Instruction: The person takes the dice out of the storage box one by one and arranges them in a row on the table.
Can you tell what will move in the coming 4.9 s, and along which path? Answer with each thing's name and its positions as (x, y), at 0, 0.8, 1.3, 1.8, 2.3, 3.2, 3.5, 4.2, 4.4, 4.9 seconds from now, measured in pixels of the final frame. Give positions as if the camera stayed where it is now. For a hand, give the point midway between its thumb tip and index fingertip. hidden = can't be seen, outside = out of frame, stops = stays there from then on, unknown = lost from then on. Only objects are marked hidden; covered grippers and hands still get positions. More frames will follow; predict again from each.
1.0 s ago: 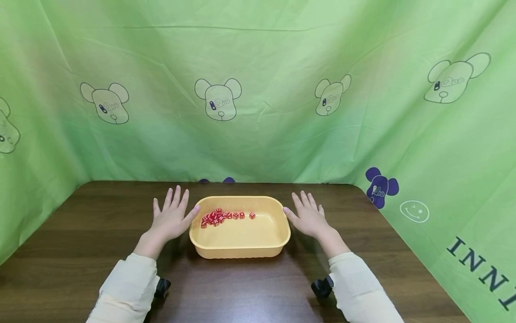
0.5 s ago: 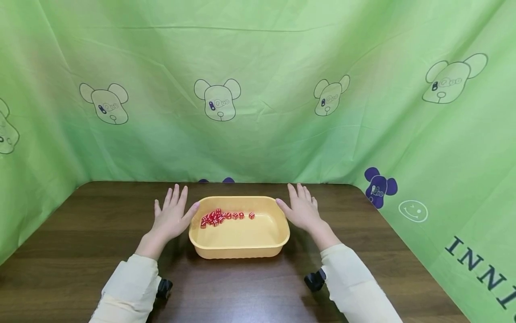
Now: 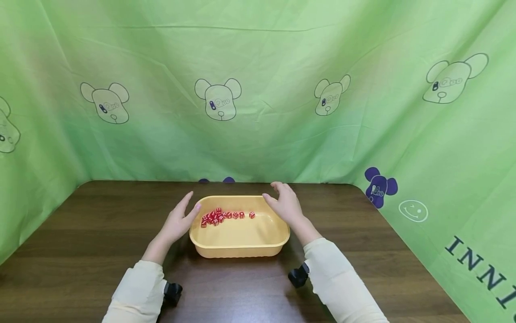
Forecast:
red die: (252, 214) (252, 214) (252, 214) (252, 214) (251, 216) (248, 217) (247, 216) (251, 208) (253, 203) (269, 195)
left hand: (210, 198) (211, 209) stops
right hand: (281, 190) (265, 206) (265, 209) (265, 214) (264, 218) (262, 220) (261, 219) (265, 208) (267, 205) (283, 197)

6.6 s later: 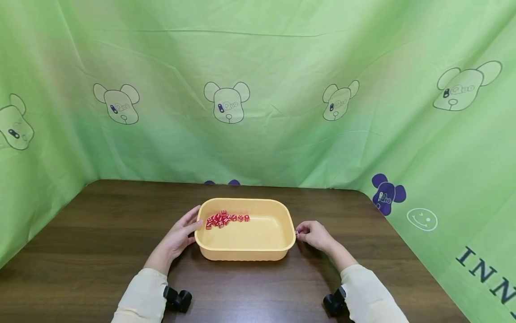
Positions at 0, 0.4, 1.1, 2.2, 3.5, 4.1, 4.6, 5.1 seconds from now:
right hand: (310, 235) (311, 237) (312, 236) (309, 208) (270, 201) (262, 209) (261, 215) (260, 218)

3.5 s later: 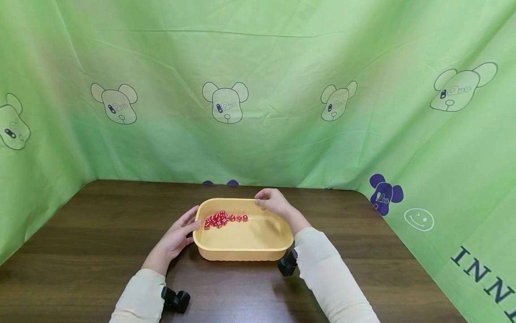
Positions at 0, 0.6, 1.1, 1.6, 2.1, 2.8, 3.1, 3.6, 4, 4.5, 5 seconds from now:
red die: (245, 218) (245, 218) (245, 218) (245, 218) (245, 221) (245, 221) (245, 220) (247, 216) (254, 208) (267, 201) (286, 202)
right hand: (269, 201) (261, 209) (259, 215) (259, 218) (258, 223) (258, 223) (258, 222) (260, 217) (267, 210) (280, 202) (300, 203)

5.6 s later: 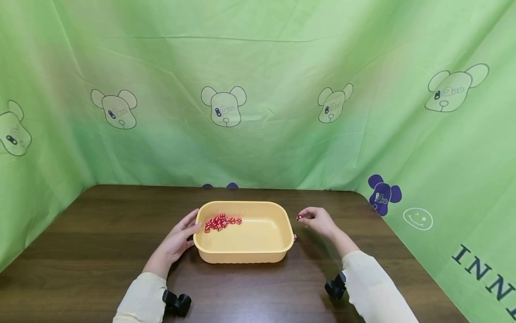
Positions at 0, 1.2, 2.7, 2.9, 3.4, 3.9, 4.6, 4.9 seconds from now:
red die: (299, 217) (299, 237) stops
right hand: (312, 219) (313, 237) (312, 217) (308, 211) (297, 201) (279, 201) (259, 207) (255, 210)

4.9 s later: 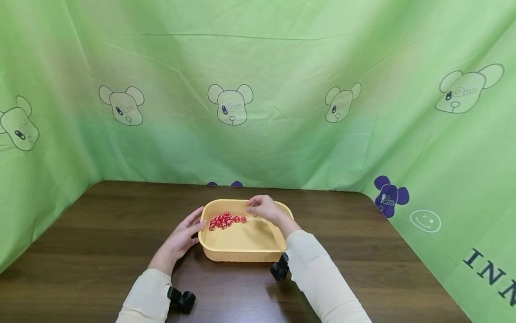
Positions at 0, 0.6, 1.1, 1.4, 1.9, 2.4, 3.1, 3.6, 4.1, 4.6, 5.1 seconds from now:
red die: (244, 220) (244, 220) (244, 220) (243, 220) (243, 221) (243, 223) (251, 214) (273, 207) (298, 210) (310, 225) (310, 235)
right hand: (260, 209) (257, 214) (255, 219) (254, 222) (256, 227) (257, 229) (263, 217) (284, 210) (310, 211) (322, 226) (322, 237)

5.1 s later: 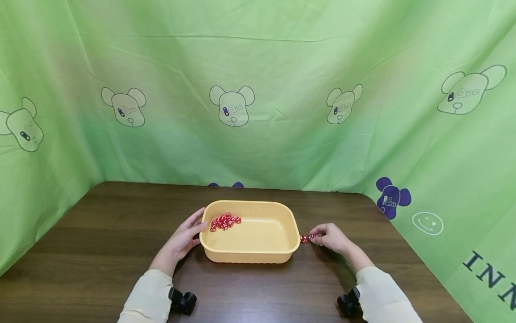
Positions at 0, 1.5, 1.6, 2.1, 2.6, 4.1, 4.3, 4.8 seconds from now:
right hand: (324, 238) (325, 220) (323, 217) (309, 205) (290, 201) (253, 213) (251, 215) (251, 218)

